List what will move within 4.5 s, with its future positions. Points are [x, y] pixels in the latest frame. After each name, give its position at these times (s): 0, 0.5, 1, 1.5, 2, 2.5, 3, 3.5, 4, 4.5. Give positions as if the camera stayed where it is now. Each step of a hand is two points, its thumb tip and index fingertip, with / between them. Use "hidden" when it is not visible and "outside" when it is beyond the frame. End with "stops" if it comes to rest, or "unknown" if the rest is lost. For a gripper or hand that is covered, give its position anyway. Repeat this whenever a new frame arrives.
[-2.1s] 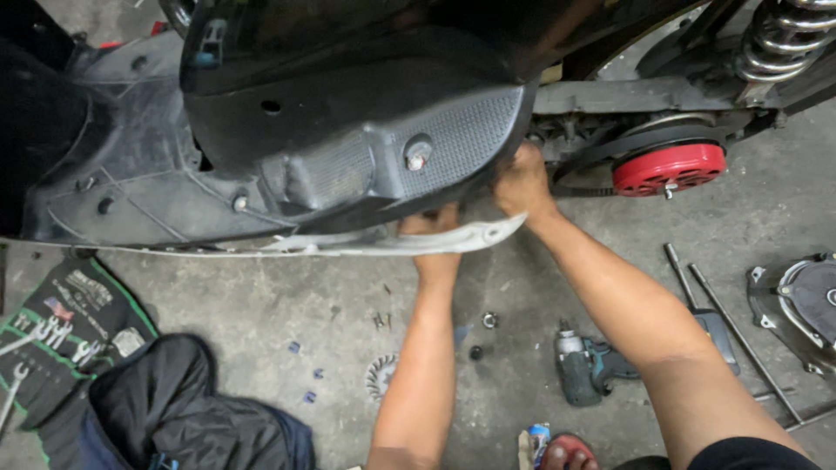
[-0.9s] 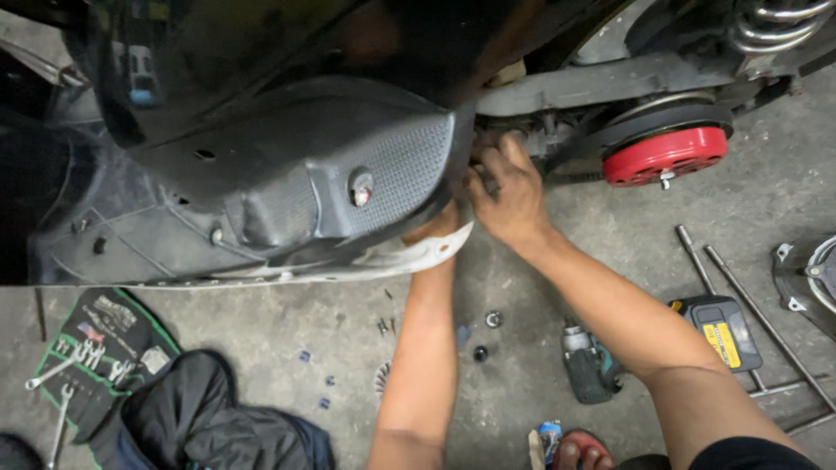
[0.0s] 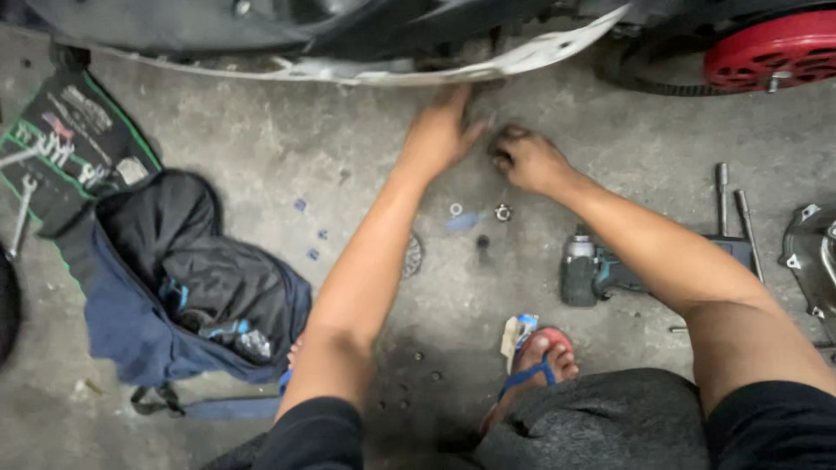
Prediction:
black toothed drive belt: [660, 52] [660, 52] [660, 52] [660, 52] [660, 52] [660, 52] [660, 52] [680, 38] [640, 43] [660, 16]
left hand: [482, 124]/[468, 81] [391, 209]/[383, 195] [455, 160]/[444, 140] [503, 13]/outside [502, 14]/[486, 6] [504, 14]/[487, 29] outside [523, 74]/[507, 74] [543, 118]/[518, 65] [491, 63]/[482, 51]
right hand: [495, 158]/[492, 147] [456, 212]/[451, 203] [503, 60]/[516, 42] [507, 27]/[518, 4] [522, 36]/[528, 3] [494, 171]/[504, 128] [522, 173]/[525, 145] [606, 94]/[671, 67] [517, 93]/[546, 33] [542, 79]/[539, 34]

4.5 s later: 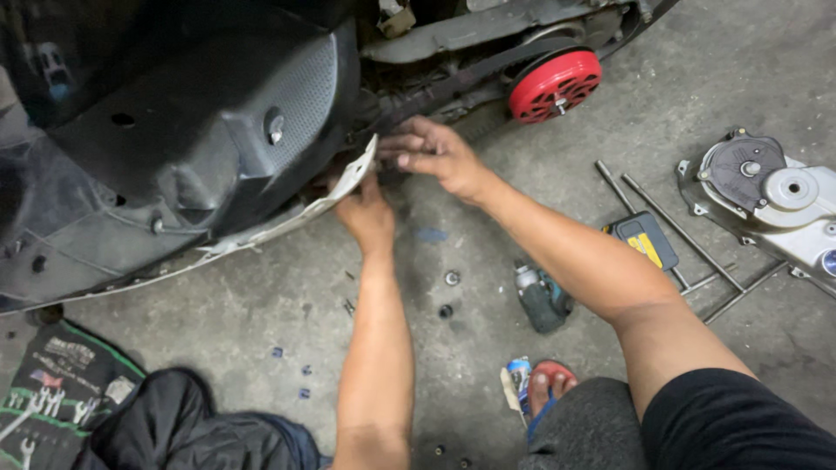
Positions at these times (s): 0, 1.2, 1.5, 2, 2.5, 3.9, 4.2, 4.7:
finned silver pulley disc: [364, 357] [364, 357] [364, 357] [364, 357] [364, 357] [373, 351] [370, 352] [352, 308]
black toothed drive belt: [451, 91] [441, 81] [427, 86] [465, 55] stops
left hand: [369, 164]/[360, 159] [341, 152]/[319, 146] [389, 218]/[378, 210] [339, 332]/[335, 312] [383, 267]/[376, 254] [366, 342]/[356, 331] [372, 344]/[369, 341] [360, 297]/[355, 294]
right hand: [401, 162]/[386, 134] [367, 159]/[361, 136] [376, 167]/[362, 137] [450, 264]/[446, 255] [360, 284]/[380, 264] [395, 326]/[405, 315] [389, 328]/[397, 323] [371, 290]/[381, 278]

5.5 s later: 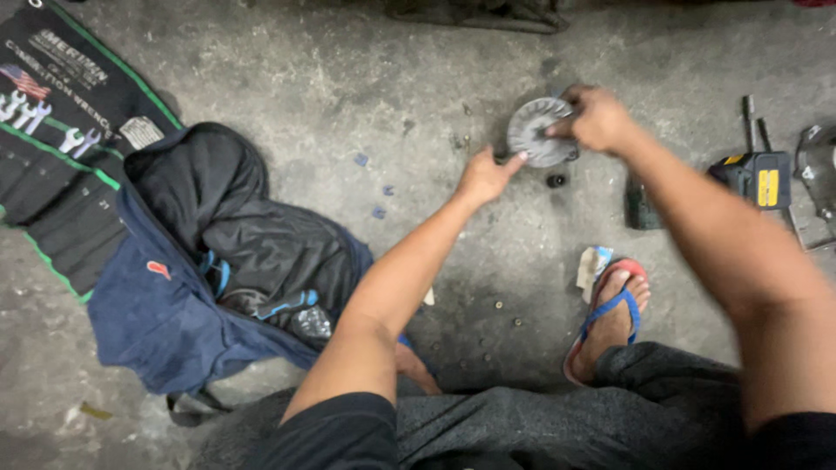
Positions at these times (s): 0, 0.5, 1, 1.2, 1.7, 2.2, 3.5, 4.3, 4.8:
finned silver pulley disc: [542, 132] [678, 44] outside outside outside outside outside outside outside
left hand: [532, 152]/[495, 142] [569, 103]/[548, 105] [578, 35]/[569, 33] [584, 2]/outside outside outside outside outside outside
right hand: [545, 134]/[560, 107] [668, 50]/[694, 15] outside outside outside outside outside stops

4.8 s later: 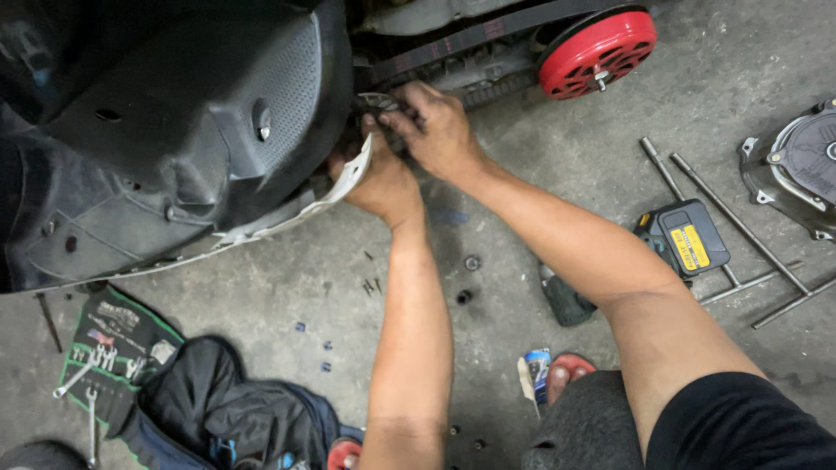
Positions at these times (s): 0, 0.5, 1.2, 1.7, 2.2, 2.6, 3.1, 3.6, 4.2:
left hand: [371, 118]/[343, 116] [374, 118]/[345, 118] [374, 119]/[355, 120] [376, 118]/[355, 121] [378, 116]/[358, 122] [381, 116]/[358, 116] [381, 112]/[360, 115] [379, 108]/[365, 109] [376, 124]/[361, 118]
right hand: [386, 116]/[395, 99] [386, 116]/[397, 99] [390, 115]/[395, 93] [392, 114]/[393, 87] [396, 107]/[394, 80] [398, 107]/[397, 77] [398, 107]/[395, 75] [397, 99]/[406, 82] [384, 102]/[398, 78]

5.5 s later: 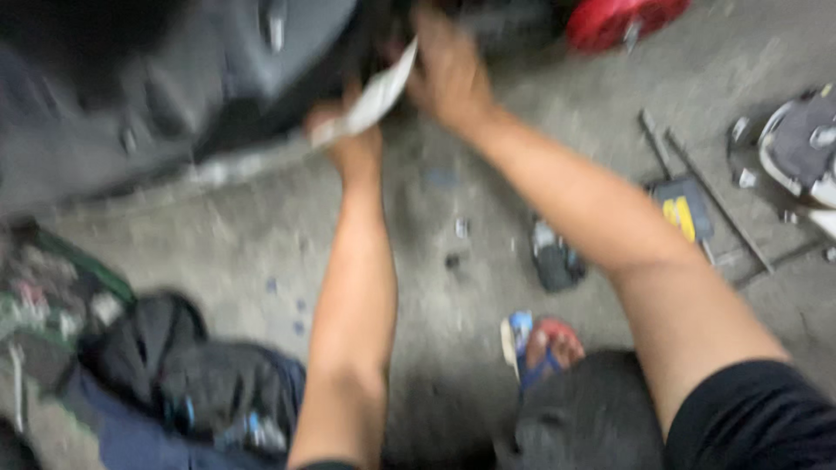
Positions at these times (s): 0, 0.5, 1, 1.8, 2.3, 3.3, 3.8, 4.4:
notched metal washer with nut: [462, 227] [462, 227] [462, 227] [460, 218] [427, 182] [441, 133] hidden hidden
left hand: [360, 76]/[346, 60] [363, 72]/[341, 80] [442, 217]/[435, 208] [463, 220]/[452, 213] [420, 184]/[423, 174] [441, 129]/[425, 111] [375, 79]/[367, 68] [364, 60]/[348, 47]

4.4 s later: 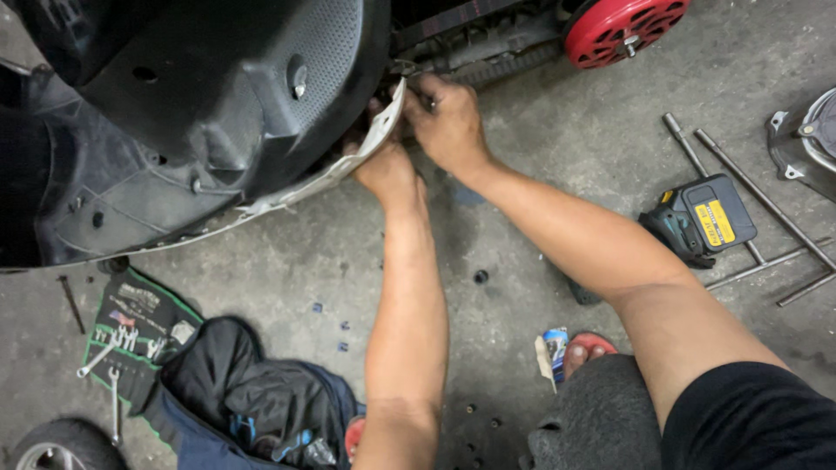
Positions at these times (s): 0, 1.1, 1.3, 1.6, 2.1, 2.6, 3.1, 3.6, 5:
left hand: [376, 105]/[362, 95] [376, 106]/[362, 96] [375, 104]/[366, 101] [371, 98]/[371, 98] [356, 104]/[366, 90] [361, 99]/[368, 89] stops
right hand: [401, 92]/[407, 90] [393, 90]/[399, 97] [394, 86]/[396, 104] [393, 84]/[396, 99] [457, 146]/[442, 144] [470, 152]/[440, 136] [466, 132]/[447, 125] [467, 126]/[443, 120] [429, 125]/[424, 114]

